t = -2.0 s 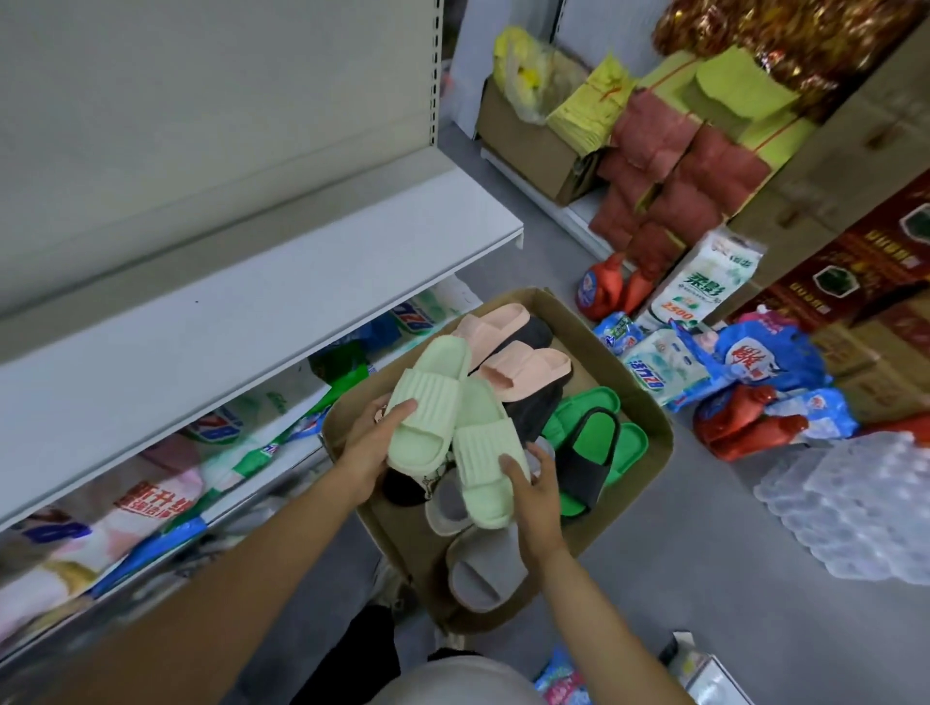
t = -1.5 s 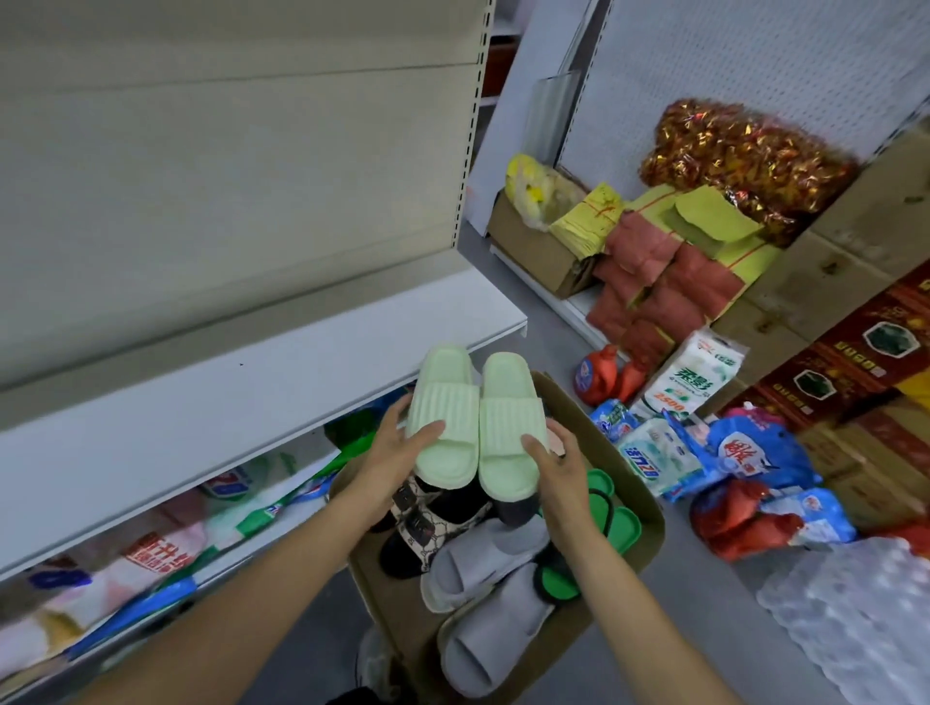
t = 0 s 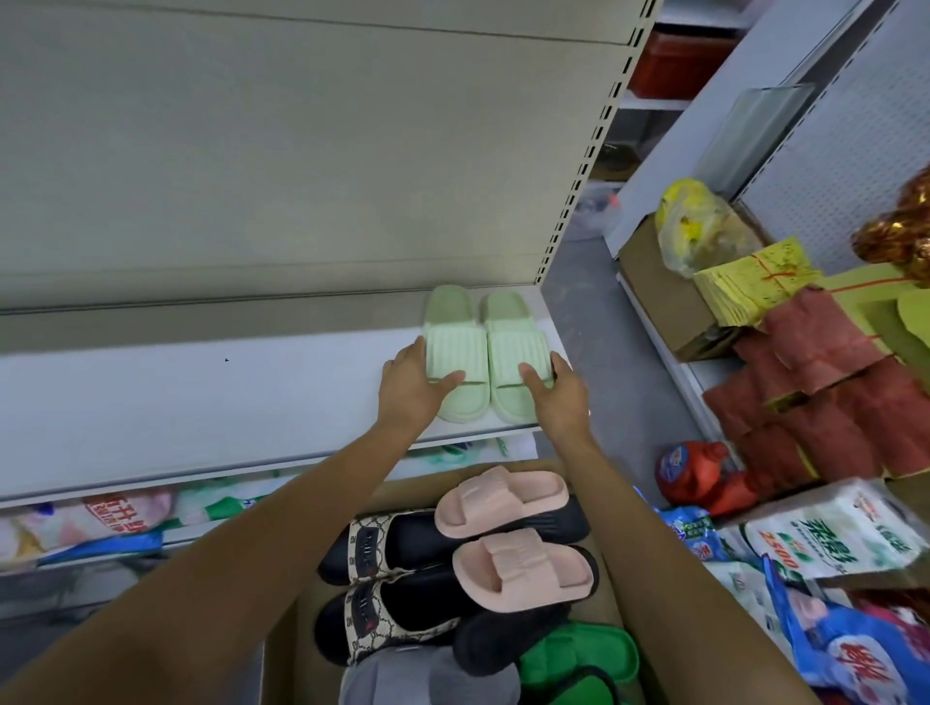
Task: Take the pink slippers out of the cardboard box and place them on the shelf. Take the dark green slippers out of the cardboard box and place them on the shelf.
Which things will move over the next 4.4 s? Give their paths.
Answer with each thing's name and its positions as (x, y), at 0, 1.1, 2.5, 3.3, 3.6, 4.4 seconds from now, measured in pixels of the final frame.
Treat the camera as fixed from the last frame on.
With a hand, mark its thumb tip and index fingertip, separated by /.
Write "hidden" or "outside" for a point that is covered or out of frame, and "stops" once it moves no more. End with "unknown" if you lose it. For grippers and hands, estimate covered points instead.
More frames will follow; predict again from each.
pink slipper: (500, 501) (501, 499) (563, 535) (396, 437) (294, 424) (266, 389)
pink slipper: (523, 570) (519, 570) (630, 591) (502, 430) (402, 411) (360, 377)
left hand: (467, 372)/(433, 365) (467, 488)/(461, 488) (557, 532)/(547, 508) (375, 456)/(351, 408) (278, 430)/(249, 396) (260, 390)/(249, 391)
right hand: (523, 358)/(539, 369) (521, 588)/(530, 606) (651, 617)/(671, 597) (511, 471)/(542, 427) (399, 430)/(430, 392) (333, 377)/(378, 356)

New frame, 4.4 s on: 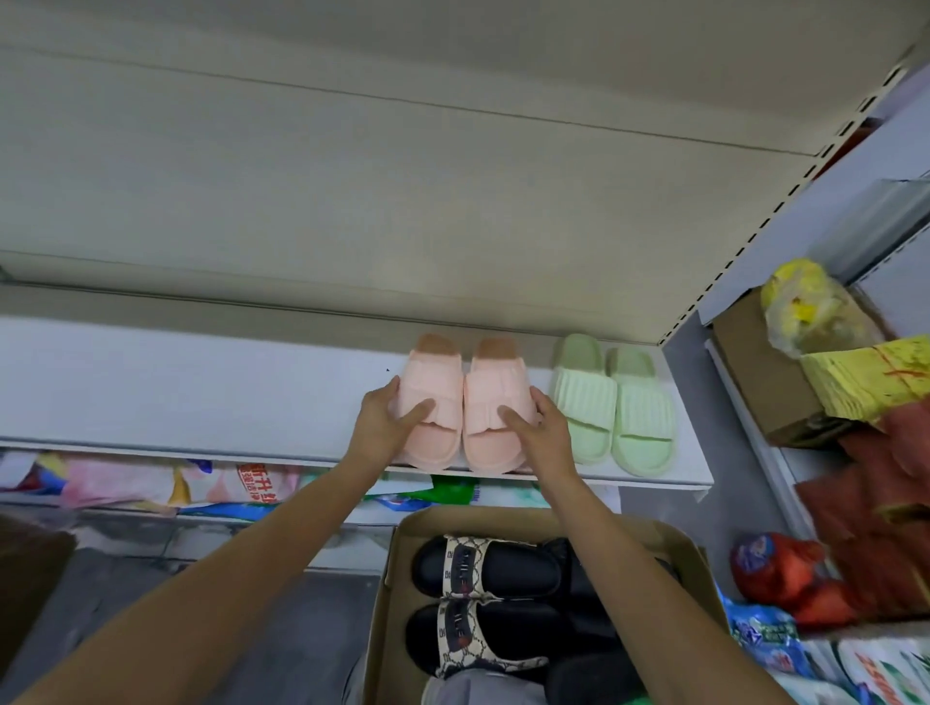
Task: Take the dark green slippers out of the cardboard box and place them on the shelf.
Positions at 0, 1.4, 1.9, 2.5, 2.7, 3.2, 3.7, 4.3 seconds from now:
black and dark green slipper: (596, 677) (596, 677) (608, 682) (621, 698) outside outside outside (640, 669)
left hand: (430, 403)/(417, 402) (589, 689)/(592, 647) (564, 684)/(570, 640) (566, 701)/(617, 674) outside/(609, 683) (589, 683)/(589, 648) outside/(618, 678) (640, 669)/(630, 625)
right hand: (495, 404)/(523, 391) outside outside outside outside outside outside outside

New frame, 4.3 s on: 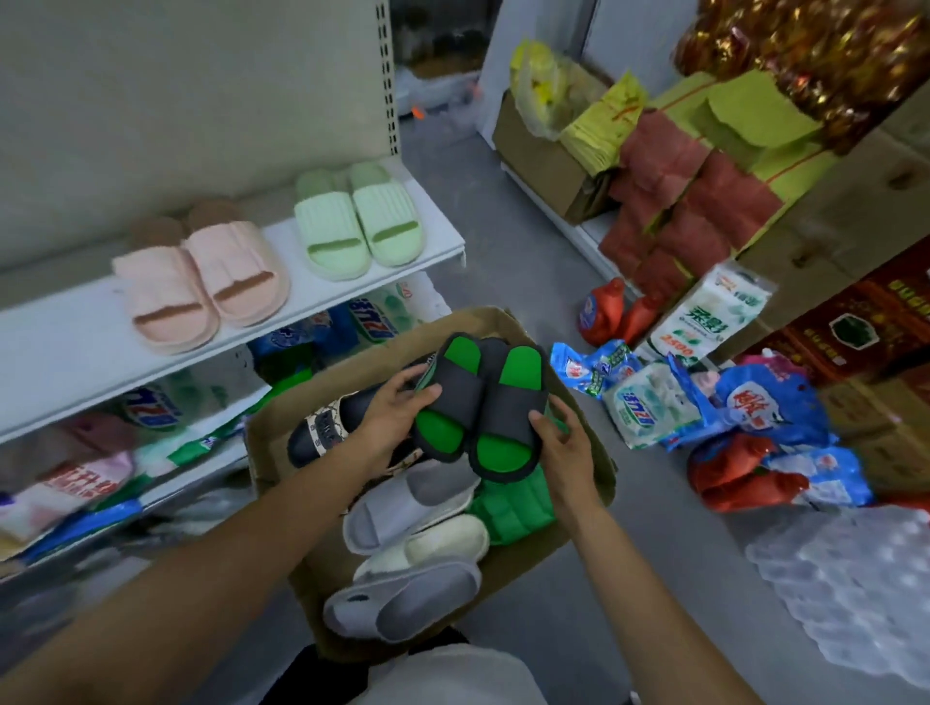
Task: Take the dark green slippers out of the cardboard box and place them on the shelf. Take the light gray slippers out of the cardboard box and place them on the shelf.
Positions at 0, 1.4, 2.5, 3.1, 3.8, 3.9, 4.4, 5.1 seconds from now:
black and dark green slipper: (449, 397) outside outside outside stops
black and dark green slipper: (511, 411) (44, 407) (49, 326) (60, 330) stops
light gray slipper: (407, 503) (407, 503) (407, 503) (407, 503) (407, 503) (407, 503) (422, 502) (376, 495)
light gray slipper: (403, 600) (403, 600) (403, 600) (403, 600) (403, 600) (403, 600) (410, 606) (425, 556)
left hand: (436, 392)/(429, 372) outside outside outside (325, 497)/(338, 469) (345, 506)/(357, 477) (391, 503)/(391, 473) (337, 525)/(354, 495)
right hand: (531, 419)/(546, 398) (17, 384)/(67, 375) (15, 323)/(52, 314) (7, 328)/(25, 289) (408, 536)/(439, 526) (408, 574)/(443, 574) (369, 622)/(367, 628) (395, 561)/(423, 568)

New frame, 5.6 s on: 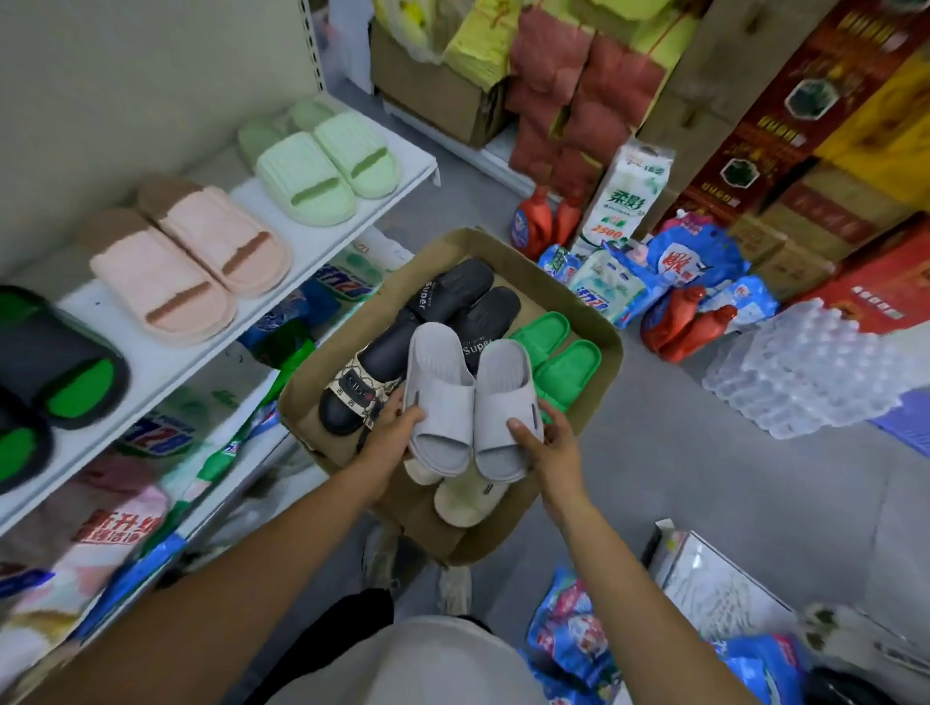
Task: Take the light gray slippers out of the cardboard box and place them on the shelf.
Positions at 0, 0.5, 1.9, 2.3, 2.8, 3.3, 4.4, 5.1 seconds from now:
light gray slipper: (439, 398) (303, 334) outside outside outside outside stops
light gray slipper: (506, 410) (404, 329) outside outside outside outside stops
off-white slipper: (423, 470) (423, 470) (423, 470) (423, 470) (423, 470) (423, 470) (423, 470) (465, 425)
off-white slipper: (468, 500) (468, 500) (468, 500) (468, 500) (468, 500) (468, 500) (468, 500) (491, 458)
left hand: (421, 411)/(416, 381) (285, 378)/(245, 345) outside outside outside outside (456, 397)/(462, 369) (451, 434)/(458, 434)
right hand: (505, 421)/(528, 404) (423, 353)/(440, 305) outside outside outside outside (515, 402)/(525, 381) (484, 483)/(492, 475)

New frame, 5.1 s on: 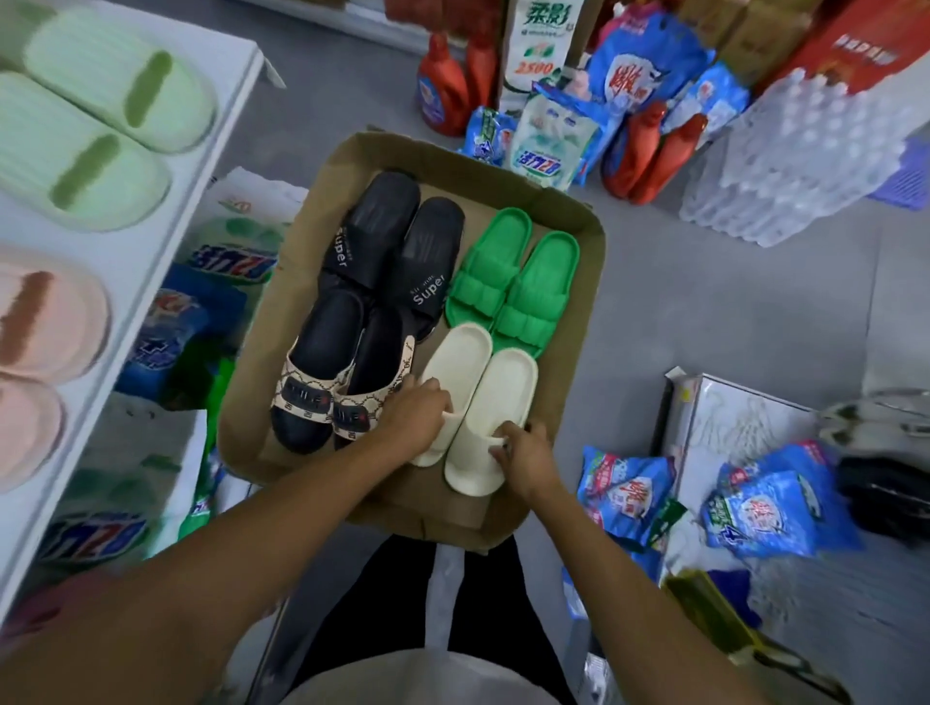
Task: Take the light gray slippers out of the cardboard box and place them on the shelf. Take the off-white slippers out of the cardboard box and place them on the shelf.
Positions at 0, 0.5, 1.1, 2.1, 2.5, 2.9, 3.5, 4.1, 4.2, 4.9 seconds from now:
off-white slipper: (449, 390) (381, 330) (316, 386) (72, 453) outside outside outside outside outside outside
off-white slipper: (491, 420) (454, 340) (381, 388) (244, 363) outside outside outside outside outside outside
left hand: (436, 411)/(445, 405) (373, 352)/(384, 337) (319, 396)/(290, 372) (43, 508)/outside outside unknown
right hand: (493, 449)/(500, 433) (473, 363)/(471, 348) (398, 389)/(409, 370) (294, 327)/(286, 260) outside outside outside outside outside outside

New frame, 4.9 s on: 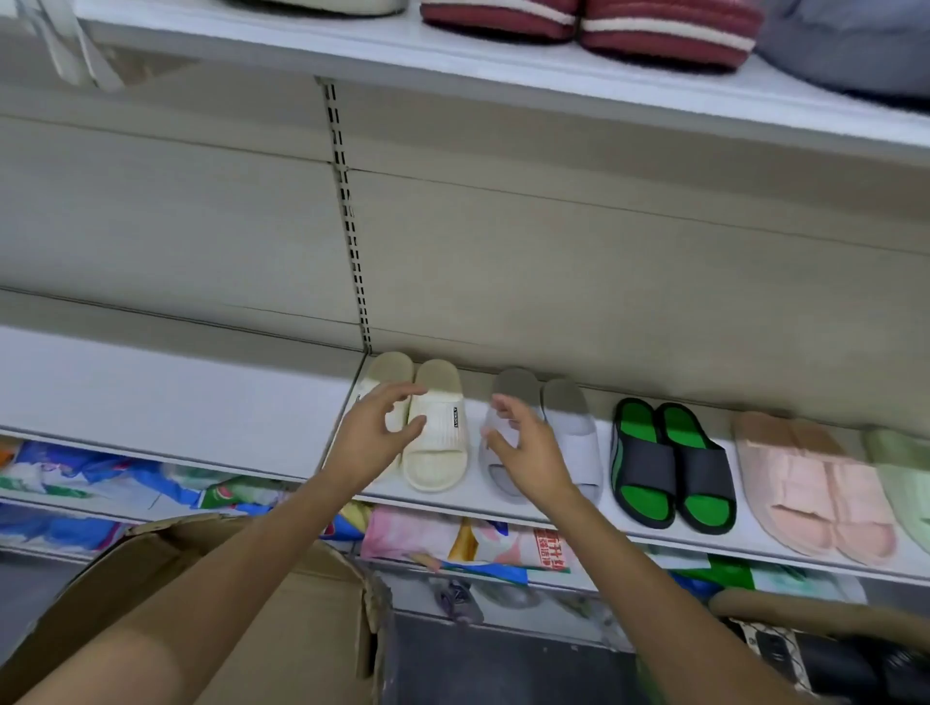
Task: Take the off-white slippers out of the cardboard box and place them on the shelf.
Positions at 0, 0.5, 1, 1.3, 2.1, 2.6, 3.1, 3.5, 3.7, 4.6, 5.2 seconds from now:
black slipper with beige patterned strap: (762, 652) (762, 652) (762, 652) (762, 652) (769, 657) (750, 670) (765, 687) outside outside outside (542, 544)
black slipper with beige patterned strap: outside outside outside outside outside outside outside outside outside outside (663, 581)
left hand: (422, 419)/(426, 394) (768, 512)/(781, 475) outside outside (803, 663)/(790, 641) (784, 667)/(763, 642) outside/(796, 666) outside/(830, 702) outside outside (549, 622)/(513, 558)
right hand: (486, 429)/(493, 401) (840, 546)/(842, 502) outside outside outside outside outside outside outside outside (738, 668)/(758, 605)

